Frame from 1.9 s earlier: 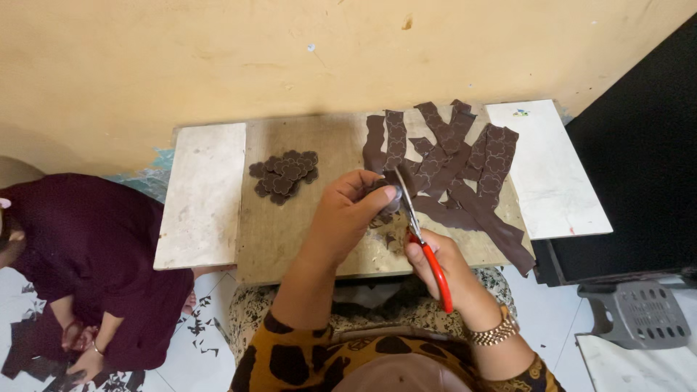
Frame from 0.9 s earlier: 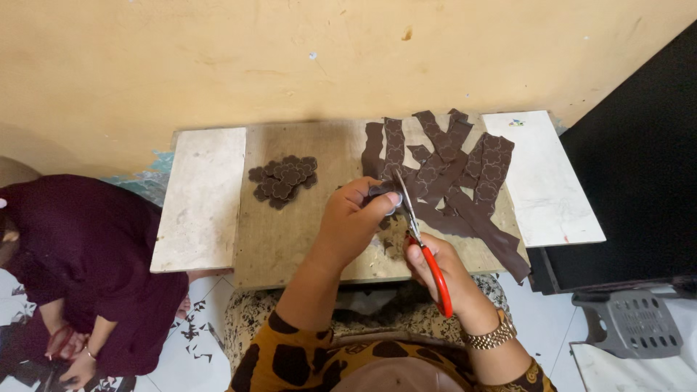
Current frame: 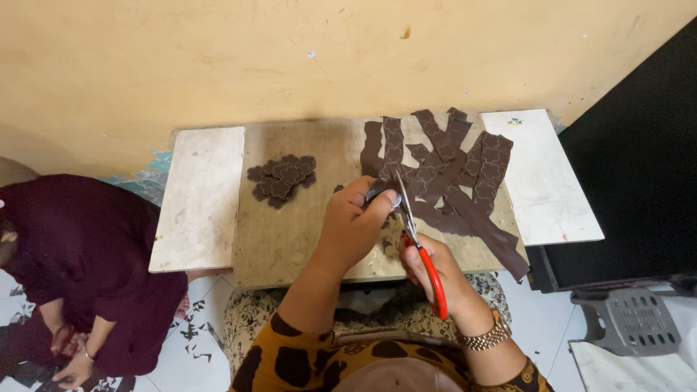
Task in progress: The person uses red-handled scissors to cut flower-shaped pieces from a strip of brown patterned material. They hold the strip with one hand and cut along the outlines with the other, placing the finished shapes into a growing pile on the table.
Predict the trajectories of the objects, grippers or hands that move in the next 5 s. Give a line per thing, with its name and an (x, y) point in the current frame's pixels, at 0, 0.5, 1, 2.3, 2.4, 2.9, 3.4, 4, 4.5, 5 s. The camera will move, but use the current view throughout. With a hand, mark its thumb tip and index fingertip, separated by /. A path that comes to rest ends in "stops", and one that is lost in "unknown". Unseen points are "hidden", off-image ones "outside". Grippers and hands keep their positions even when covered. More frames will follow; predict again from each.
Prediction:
red-handled scissors: (413, 234) (419, 235) (416, 235) (420, 197) (419, 197) (424, 204) (423, 207) stops
brown flower-shaped cutout: (387, 193) (396, 187) (395, 187) (392, 145) (391, 146) (389, 155) (388, 160) stops
left hand: (389, 196)/(390, 201) (400, 194)/(402, 197) (397, 194)/(399, 195) (397, 154)/(396, 164) (396, 155)/(396, 165) (394, 161)/(397, 169) (394, 168)/(397, 173) (392, 169)/(393, 175) (392, 171)/(396, 174) (395, 170)/(399, 171)
right hand: (410, 248)/(411, 266) (417, 243)/(407, 264) (417, 243)/(404, 263) (418, 206)/(405, 227) (417, 209)/(406, 224) (420, 218)/(412, 230) (417, 222)/(420, 236) (413, 226)/(412, 236) stops

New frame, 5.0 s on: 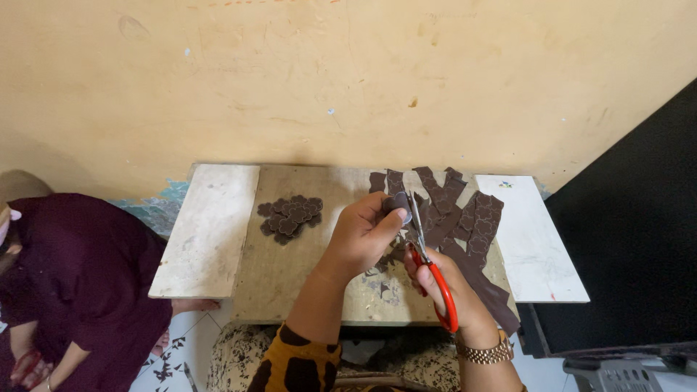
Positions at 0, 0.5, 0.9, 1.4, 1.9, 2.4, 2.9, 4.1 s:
brown flower-shaped cutout: (397, 207) (397, 207) (399, 205) (414, 226) (410, 226) (404, 224) (399, 223) (396, 222)
left hand: (403, 214)/(406, 216) (403, 212)/(405, 216) (398, 206)/(398, 200) (411, 221)/(409, 221) (406, 221)/(406, 216) (400, 218)/(402, 214) (397, 216)/(399, 216) (396, 223)/(400, 222)
right hand: (420, 268)/(409, 273) (420, 264)/(419, 280) (424, 261)/(406, 280) (433, 263)/(414, 287) (427, 265)/(419, 282) (421, 264)/(425, 283) (415, 264)/(422, 280) (407, 257)/(408, 275)

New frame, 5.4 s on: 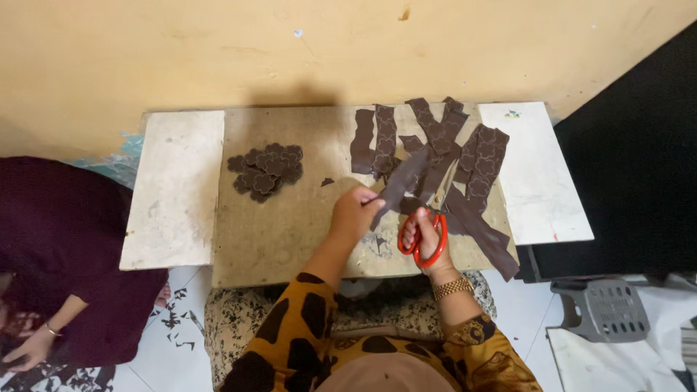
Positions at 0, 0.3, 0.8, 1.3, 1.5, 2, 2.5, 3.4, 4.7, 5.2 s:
red-handled scissors: (426, 213) (429, 216) (478, 181) (476, 185) (466, 191) (484, 182) (480, 142) (533, 147) (455, 227) (450, 224)
brown strip with flower outlines: (401, 183) (383, 191) (429, 165) (390, 214) (396, 221) (406, 208) (396, 144) (388, 97) (380, 130) (376, 129)
left hand: (385, 201)/(377, 195) (380, 194)/(372, 194) (392, 200)/(400, 177) (356, 180)/(361, 181) (370, 181)/(373, 184) (373, 182)/(368, 154) (395, 207)/(405, 207) (441, 146)/(447, 139) (433, 176)/(431, 163) (425, 174)/(424, 162)
right hand: (422, 206)/(415, 225) (410, 212)/(403, 226) (429, 180)/(444, 182) (432, 192)/(446, 195) (442, 194)/(421, 197) (413, 210)/(437, 200) (411, 165)/(433, 155) (454, 150)/(476, 153) (439, 256)/(428, 242) (449, 246)/(425, 240)

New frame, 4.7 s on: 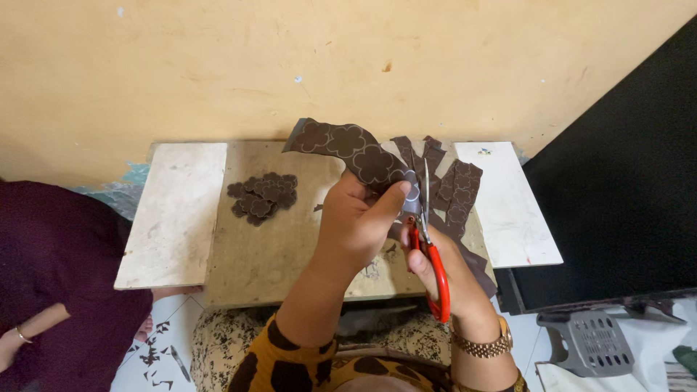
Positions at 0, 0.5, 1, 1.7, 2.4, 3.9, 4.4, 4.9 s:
brown strip with flower outlines: (362, 152) (358, 152) (361, 152) (370, 159) (367, 165) (386, 147) (399, 159) (401, 160)
left hand: (403, 189)/(402, 179) (397, 187)/(396, 178) (392, 193)/(391, 180) (396, 196)/(396, 184) (404, 190)/(405, 183) (387, 189)/(389, 158) (393, 195)/(384, 163) (395, 195)/(388, 161)
right hand: (409, 254)/(404, 249) (417, 247)/(401, 248) (414, 249)/(416, 264) (417, 254)/(402, 255) (417, 239)/(405, 250) (409, 245)/(396, 257) (407, 254)/(397, 259) (410, 248)/(407, 262)

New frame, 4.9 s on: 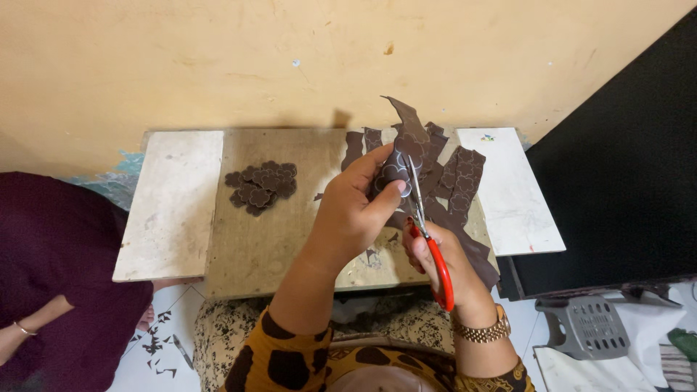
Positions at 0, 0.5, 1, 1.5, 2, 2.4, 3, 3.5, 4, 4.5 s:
brown strip with flower outlines: (407, 147) (411, 148) (416, 158) (416, 159) (406, 150) (405, 152) (404, 154) (394, 152) (400, 148) (399, 153)
left hand: (401, 184)/(393, 149) (402, 186)/(397, 151) (402, 188)/(400, 145) (399, 187)/(392, 166) (391, 179)/(388, 171) (399, 193)/(394, 184) (388, 193)/(388, 190) (394, 191)/(398, 188) (400, 191)/(401, 193) (394, 192)/(398, 192)

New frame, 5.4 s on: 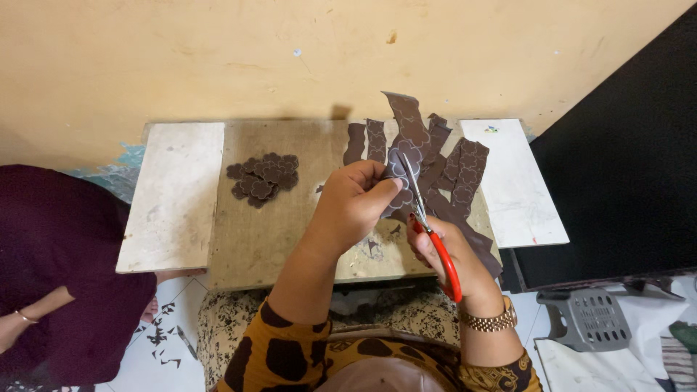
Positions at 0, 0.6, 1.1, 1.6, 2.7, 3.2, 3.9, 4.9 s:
red-handled scissors: (423, 220) (429, 214) (428, 217) (428, 218) (426, 221) (431, 219) (428, 223) (423, 174)
brown strip with flower outlines: (407, 150) (427, 142) (427, 152) (427, 162) (434, 170) (446, 173) (460, 198) (441, 175)
left hand: (395, 182)/(401, 185) (412, 169)/(414, 175) (408, 174)/(404, 187) (406, 178)/(402, 187) (404, 182)/(402, 191) (408, 179)/(413, 173) (401, 184)/(404, 189) (403, 132)/(402, 127)
right hand: (417, 235)/(424, 250) (421, 224)/(413, 236) (421, 229)/(417, 241) (420, 232)/(422, 246) (419, 235)/(417, 245) (425, 234)/(411, 236) (419, 239)/(425, 252) (424, 178)/(410, 206)

